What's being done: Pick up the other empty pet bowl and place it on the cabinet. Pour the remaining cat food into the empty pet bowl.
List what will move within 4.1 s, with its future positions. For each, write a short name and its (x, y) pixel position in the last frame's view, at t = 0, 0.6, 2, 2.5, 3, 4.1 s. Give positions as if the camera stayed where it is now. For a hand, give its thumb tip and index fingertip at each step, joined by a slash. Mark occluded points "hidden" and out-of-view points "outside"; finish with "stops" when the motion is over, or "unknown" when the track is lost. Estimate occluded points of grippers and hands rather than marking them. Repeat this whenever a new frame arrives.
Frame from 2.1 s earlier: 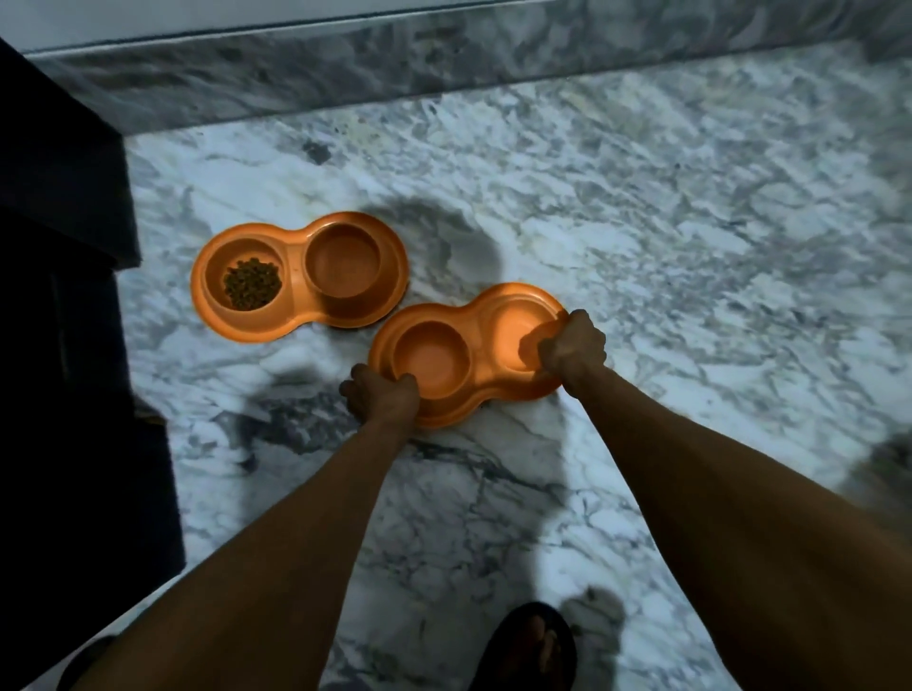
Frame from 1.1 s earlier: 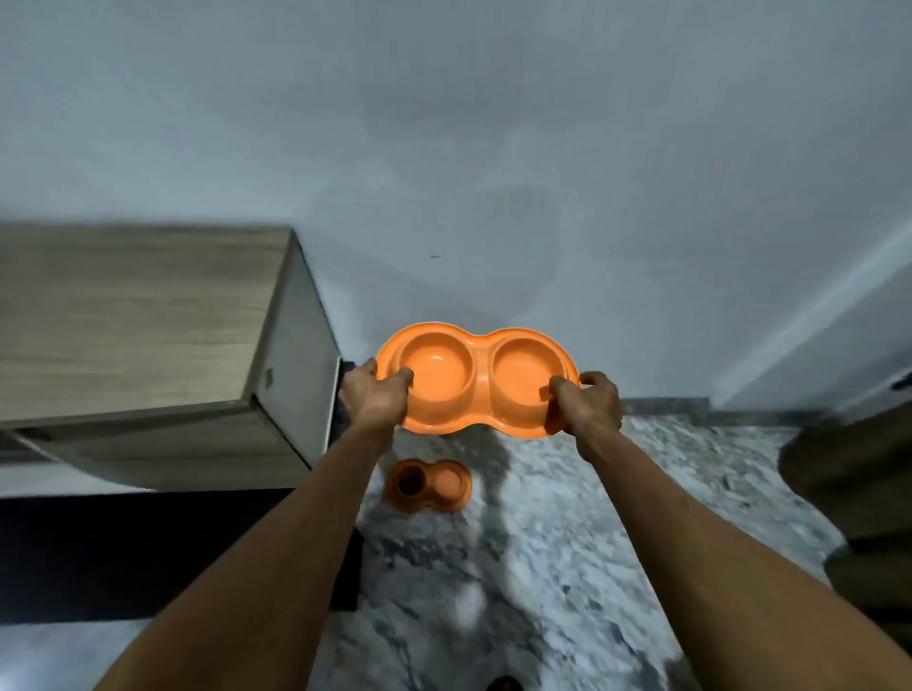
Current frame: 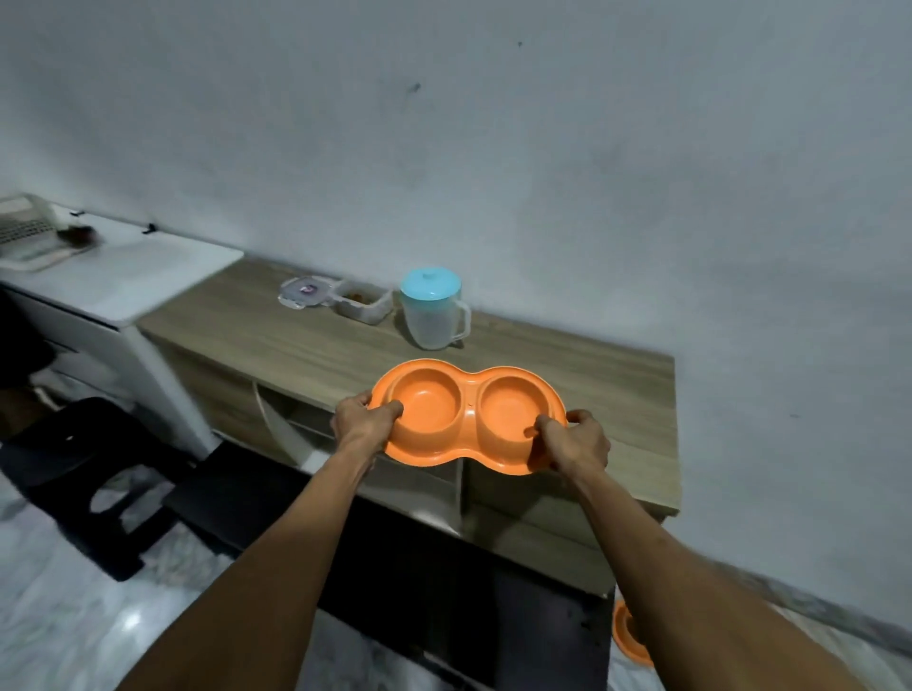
orange double pet bowl: (469, 415) (375, 362) (340, 351) (340, 353) (340, 350) (340, 360)
clear plastic food box: (361, 301) (361, 301) (361, 301) (362, 298) (355, 286) (310, 304)
left hand: (402, 401)/(375, 391) (328, 347)/(311, 348) (306, 336)/(295, 329) (305, 362)/(305, 329) (307, 365)/(305, 328) (305, 369)/(307, 339)
right hand: (535, 413)/(562, 413) (427, 362)/(451, 369) (379, 334)/(400, 336) (373, 298)/(384, 314) (362, 284)/(368, 290) (308, 329)/(311, 323)

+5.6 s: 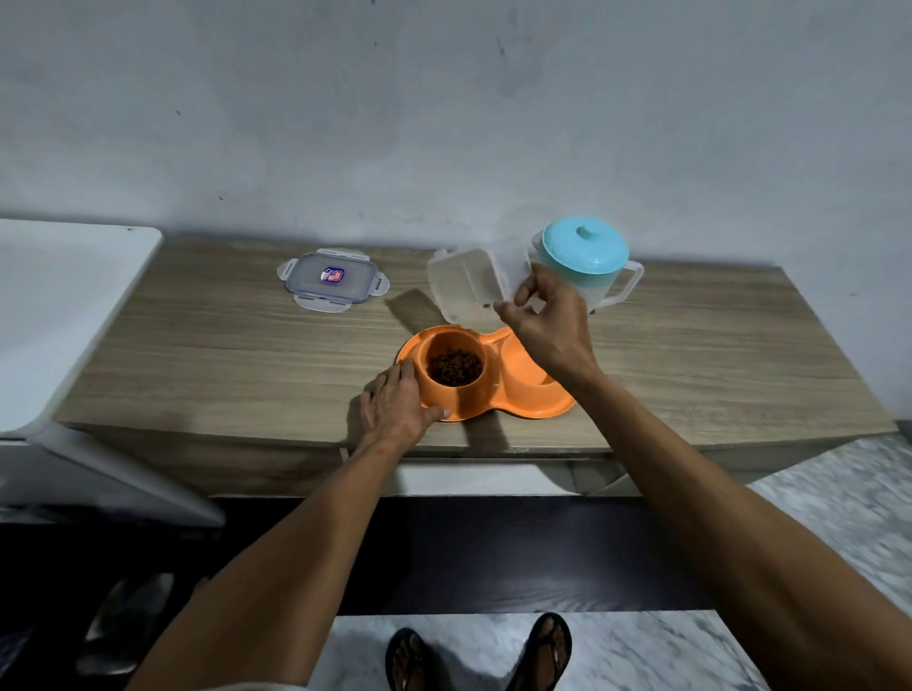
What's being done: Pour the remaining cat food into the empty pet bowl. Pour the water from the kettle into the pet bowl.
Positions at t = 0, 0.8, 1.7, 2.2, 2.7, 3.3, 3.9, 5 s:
clear plastic food box: (470, 285) (450, 277) stops
water pitcher with blue lid: (581, 264) (581, 264) (581, 264) (581, 264) (577, 264) (608, 288) (618, 320) (610, 321)
left hand: (449, 409)/(412, 357) (448, 406)/(405, 349) (452, 405)/(411, 341) (518, 385)/(489, 324) (506, 387)/(495, 336) stops
right hand: (499, 304)/(519, 306) (480, 273)/(488, 280) (529, 298)/(528, 300) (648, 293)/(635, 301) (624, 250)/(609, 267) (647, 253)/(658, 274) (636, 272)/(653, 294) (617, 261)/(630, 292)

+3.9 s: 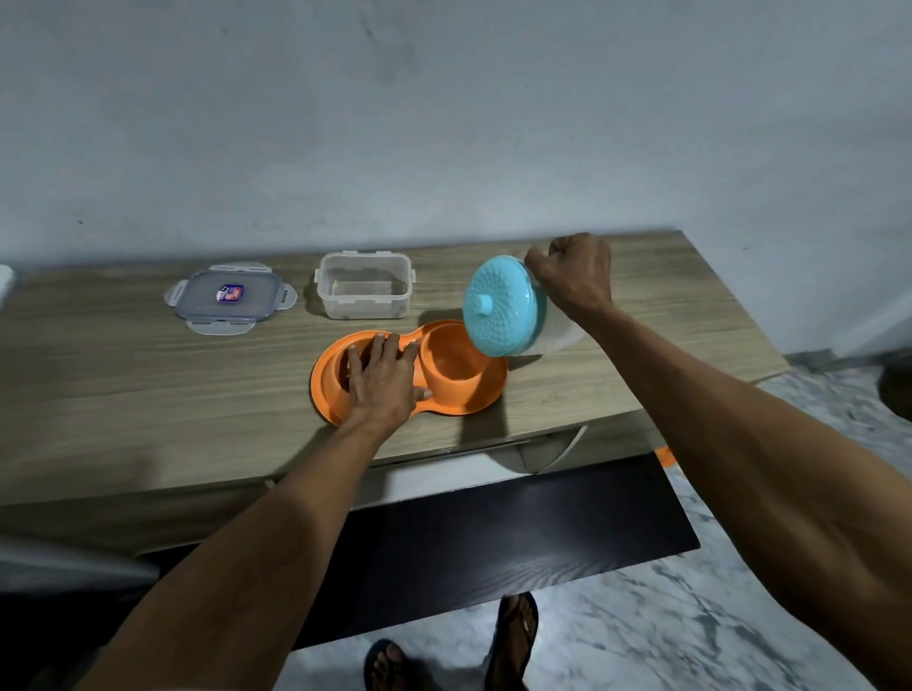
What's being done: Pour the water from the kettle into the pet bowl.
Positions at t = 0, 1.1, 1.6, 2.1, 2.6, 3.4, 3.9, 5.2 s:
water pitcher with blue lid: (523, 306) (516, 308) (515, 305) (513, 303) (510, 300) (509, 299) (522, 298) (475, 256)
right hand: (537, 255)/(554, 276) (517, 246)/(535, 275) (515, 241)/(536, 272) (513, 237)/(532, 268) (508, 234)/(528, 265) (504, 232)/(523, 263) (549, 248)/(563, 268) (548, 236)/(532, 253)

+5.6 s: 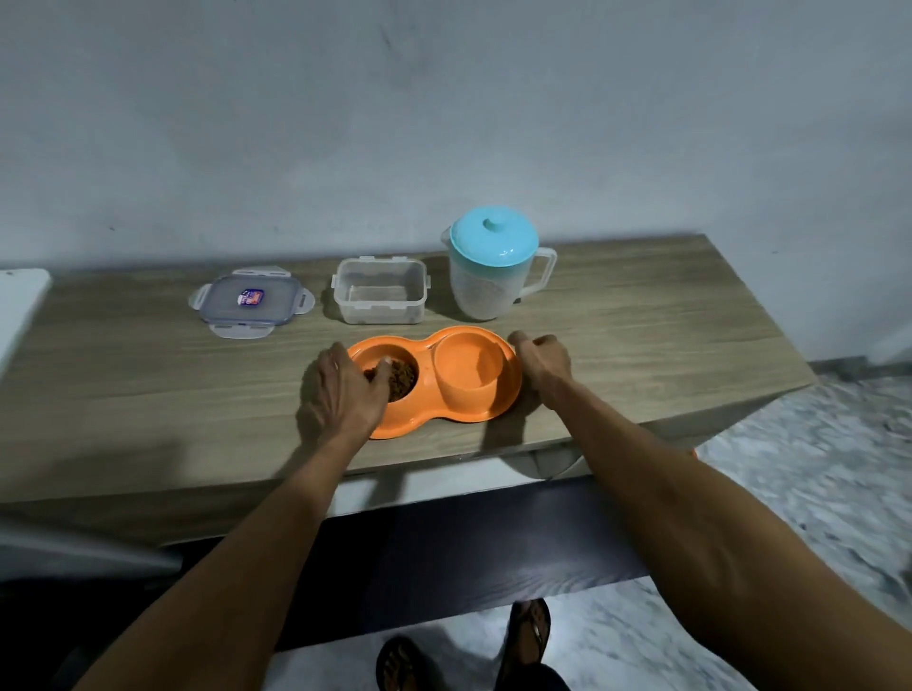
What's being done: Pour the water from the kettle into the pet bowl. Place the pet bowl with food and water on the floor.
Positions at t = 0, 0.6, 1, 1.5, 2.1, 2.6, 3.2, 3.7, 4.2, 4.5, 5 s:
orange double pet bowl: (430, 379) (437, 386) (567, 393) (903, 447) outside outside (828, 428) (756, 454) (748, 456) (746, 456) (764, 453)
left hand: (384, 358)/(336, 347) (374, 386)/(354, 402) (503, 380)/(473, 389) (815, 412)/(765, 424) outside outside (800, 427)/(784, 439) (731, 455)/(727, 461) (722, 460)/(725, 465) (723, 459)/(715, 462) (774, 418)/(779, 427)
right hand: (512, 328)/(524, 348) (502, 367)/(524, 379) (642, 385)/(654, 401) outside outside outside (862, 428)/(862, 429) (784, 454)/(785, 455) (775, 458)/(777, 460) (773, 457)/(774, 459) (819, 414)/(813, 417)

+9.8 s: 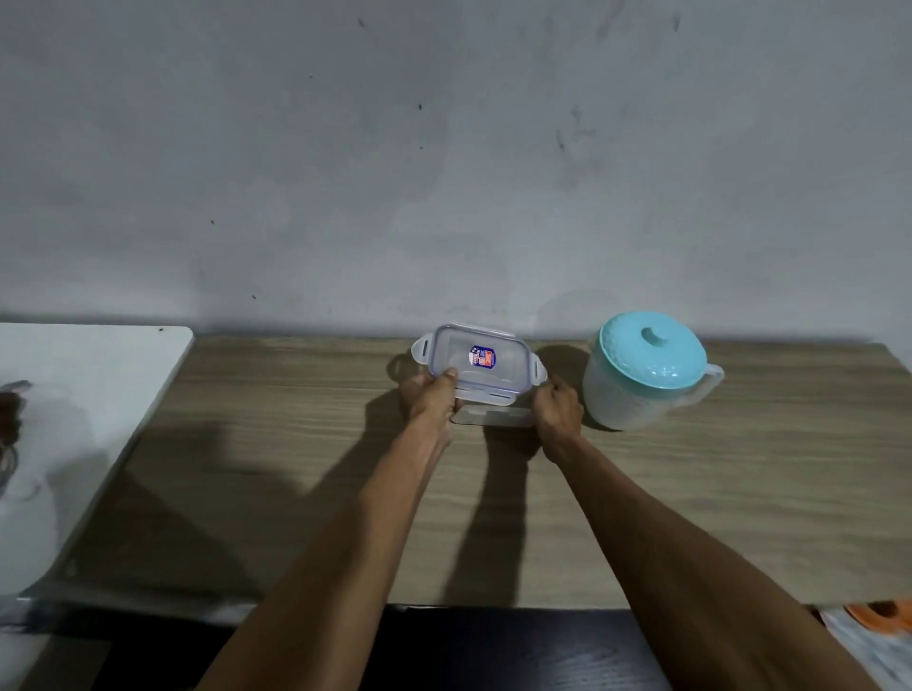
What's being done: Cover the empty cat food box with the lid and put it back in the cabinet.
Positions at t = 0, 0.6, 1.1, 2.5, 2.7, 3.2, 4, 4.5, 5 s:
clear plastic food box: (493, 410) (499, 404) (501, 406) (491, 402) (489, 402) (496, 399) (496, 398) (502, 420) (556, 557)
clip-on box lid with sticker: (480, 360) (493, 371) (499, 373) (494, 376) (494, 377) (498, 376) (496, 379) (504, 401) (565, 538)
left hand: (454, 370)/(450, 372) (476, 392)/(465, 394) (480, 396)/(468, 396) (476, 419)/(473, 345) (476, 426)/(472, 348) (509, 407)/(467, 355) (470, 383)/(458, 378) (477, 400)/(468, 397) (511, 528)/(494, 515)
right hand: (551, 386)/(541, 376) (539, 383)/(545, 367) (551, 382)/(552, 372) (500, 426)/(503, 345) (500, 428)/(500, 348) (512, 384)/(539, 360) (515, 382)/(533, 370) (525, 394)/(538, 402) (588, 514)/(590, 507)

